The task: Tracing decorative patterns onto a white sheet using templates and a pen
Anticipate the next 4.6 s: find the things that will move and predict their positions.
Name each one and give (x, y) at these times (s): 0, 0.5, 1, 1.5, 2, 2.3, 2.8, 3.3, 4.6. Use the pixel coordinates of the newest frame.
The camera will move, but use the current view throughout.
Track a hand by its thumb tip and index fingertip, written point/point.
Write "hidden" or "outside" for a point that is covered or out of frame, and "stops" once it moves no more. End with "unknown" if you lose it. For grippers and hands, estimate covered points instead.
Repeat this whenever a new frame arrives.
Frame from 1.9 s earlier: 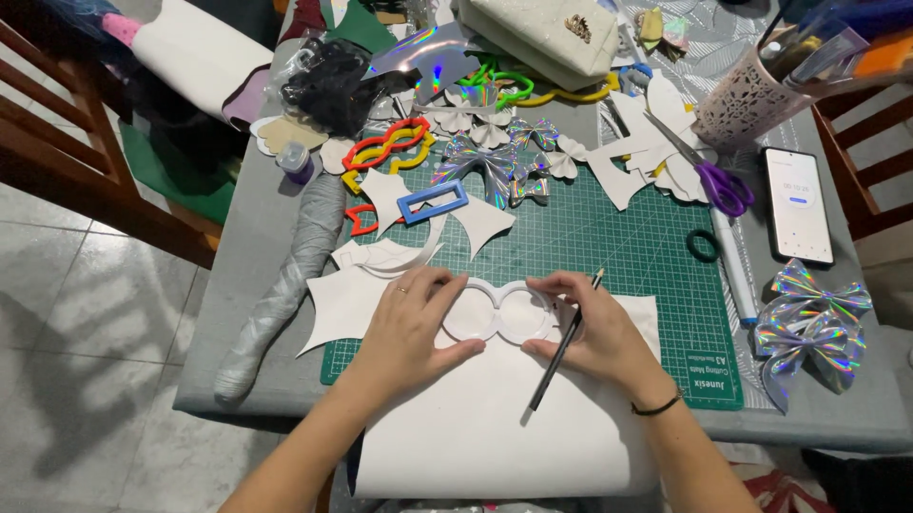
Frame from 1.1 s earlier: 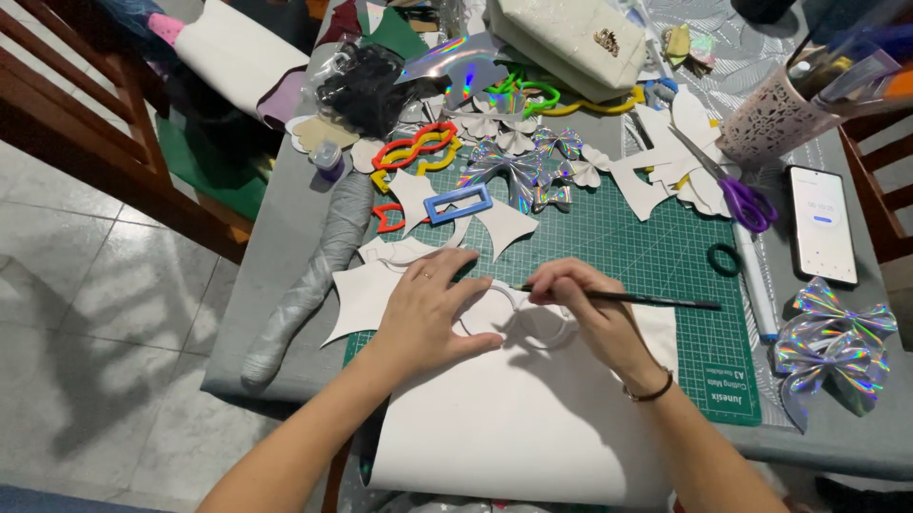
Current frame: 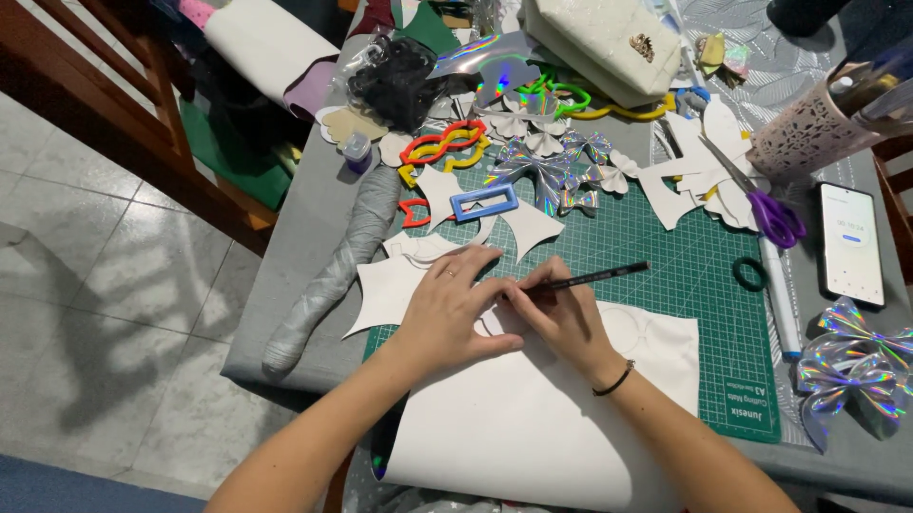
white double-ring template: (505, 319) (526, 314) (533, 314) (536, 316) (537, 319) (537, 318) (537, 318) (517, 306) (535, 319)
black pencil: (578, 279) (607, 322) (617, 314) (631, 301) (646, 293) (666, 314) (679, 311) (581, 303) (568, 242)
right hand: (510, 292)/(529, 288) (540, 304)/(554, 311) (542, 309)/(558, 317) (560, 303)/(577, 306) (582, 292)/(596, 295) (596, 305)/(612, 311) (608, 306)/(620, 313) (504, 312)/(522, 310) (533, 298)/(542, 294)

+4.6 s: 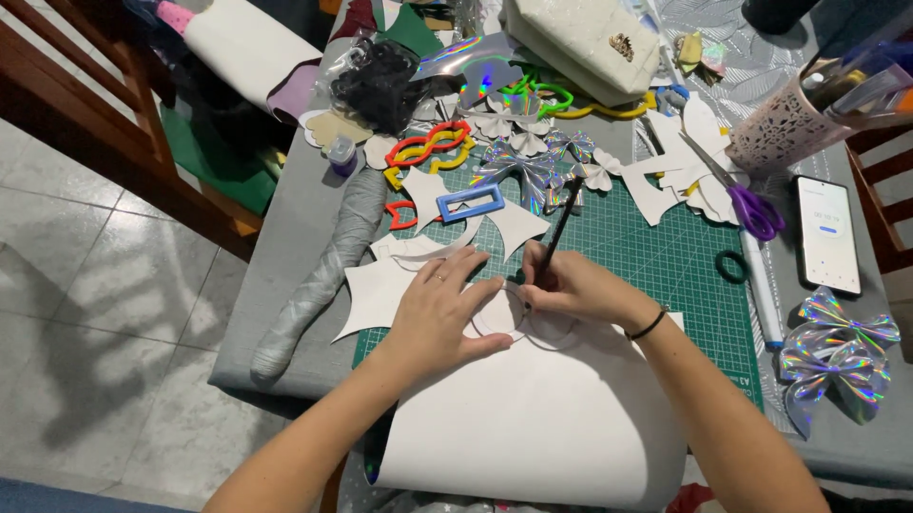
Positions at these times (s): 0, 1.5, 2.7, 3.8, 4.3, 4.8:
white double-ring template: (524, 316) (525, 316) (503, 392) (511, 394) stops
black pencil: (553, 239) (602, 263) (649, 241) (611, 299) stops
left hand: (512, 343)/(500, 282) (514, 344)/(499, 283) (480, 437)/(479, 349) (524, 394)/(521, 328) (523, 392)/(521, 330) (505, 401)/(503, 335)
right hand: (521, 296)/(529, 291) (566, 313)/(576, 308) (592, 264)/(608, 261) (540, 304)/(555, 309) (542, 301)/(561, 307) (539, 308)/(558, 314)

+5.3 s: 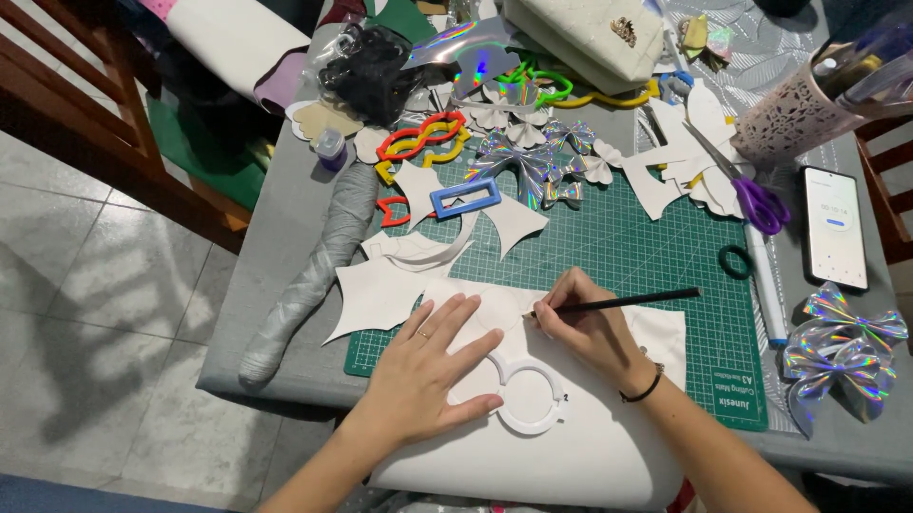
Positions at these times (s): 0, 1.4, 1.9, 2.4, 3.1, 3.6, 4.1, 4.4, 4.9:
white double-ring template: (511, 390) (511, 390) (511, 390) (511, 390) (511, 390) (511, 390) (511, 390) (501, 395) (417, 153)
black pencil: (615, 302) (674, 317) (673, 320) (661, 305) (557, 288) (559, 289) (559, 288) (581, 282) (821, 329)
left hand: (503, 400)/(501, 335) (502, 398)/(503, 336) (502, 398)/(500, 336) (488, 399)/(479, 338) (483, 398)/(472, 342) (483, 400)/(473, 342) (489, 428)/(476, 341) (478, 427)/(479, 350) (419, 186)/(372, 140)
right hand: (539, 307)/(560, 313) (592, 310)/(608, 318) (590, 316)/(609, 326) (571, 299)/(590, 307) (485, 292)/(505, 300) (488, 295)/(508, 301) (488, 296)/(510, 303) (500, 286)/(520, 282) (740, 283)/(772, 285)

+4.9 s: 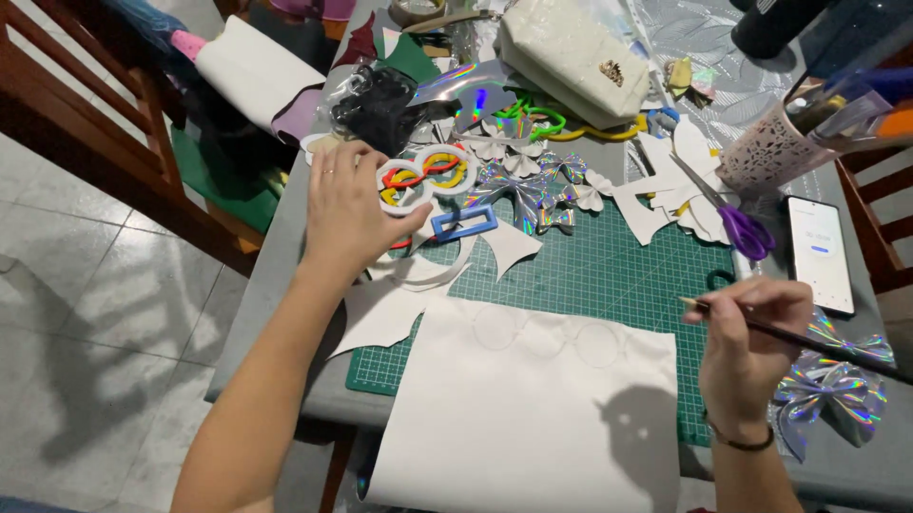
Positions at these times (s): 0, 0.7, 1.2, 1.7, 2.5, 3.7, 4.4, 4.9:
black pencil: (799, 339) (801, 269) (717, 240) (775, 262) (679, 208) (563, 178) (657, 187) (762, 315)
purple-handled scissors: (729, 217) (729, 217) (728, 206) (751, 239) hidden (784, 284) stops
bunch of white cutout scraps: (660, 185) (660, 185) (660, 185) (660, 185) (657, 176) (511, 121) stops
yellow bow-shaped template: hidden hidden hidden hidden hidden (689, 169) (679, 153) (684, 229)
left hand: (426, 207)/(385, 165) (531, 242)/(521, 214) (524, 250)/(521, 244) (521, 247)/(519, 244) (521, 249)/(519, 245) (517, 252)/(516, 249) (523, 262)/(520, 254) (506, 239)/(514, 235)
right hand: (723, 297)/(753, 298) (772, 233)/(771, 209) (723, 220)/(737, 199) (765, 255)/(775, 256) (664, 218)/(653, 168) (572, 156)/(561, 114) (654, 186)/(705, 174) (710, 301)/(723, 252)

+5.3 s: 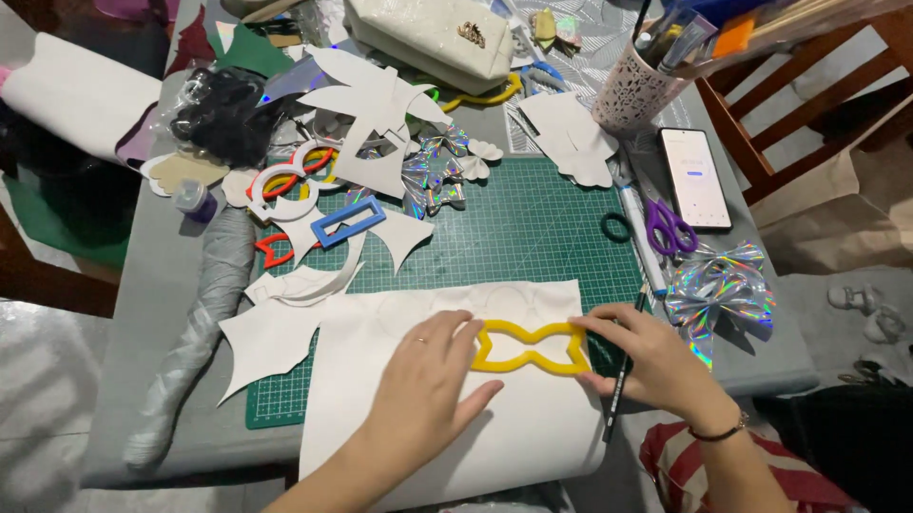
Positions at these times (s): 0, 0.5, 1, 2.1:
black pencil: (623, 366) (623, 363) (625, 363) (448, 298)
yellow bow-shaped template: (529, 346) (531, 341) (533, 338) (374, 359)
left hand: (501, 385)/(479, 325) (504, 369)/(487, 316) (417, 413)/(395, 368) (391, 422)/(349, 368)
right hand: (580, 373)/(575, 321) (583, 366)/(575, 312) (586, 370)/(585, 316) (431, 314)/(384, 293)

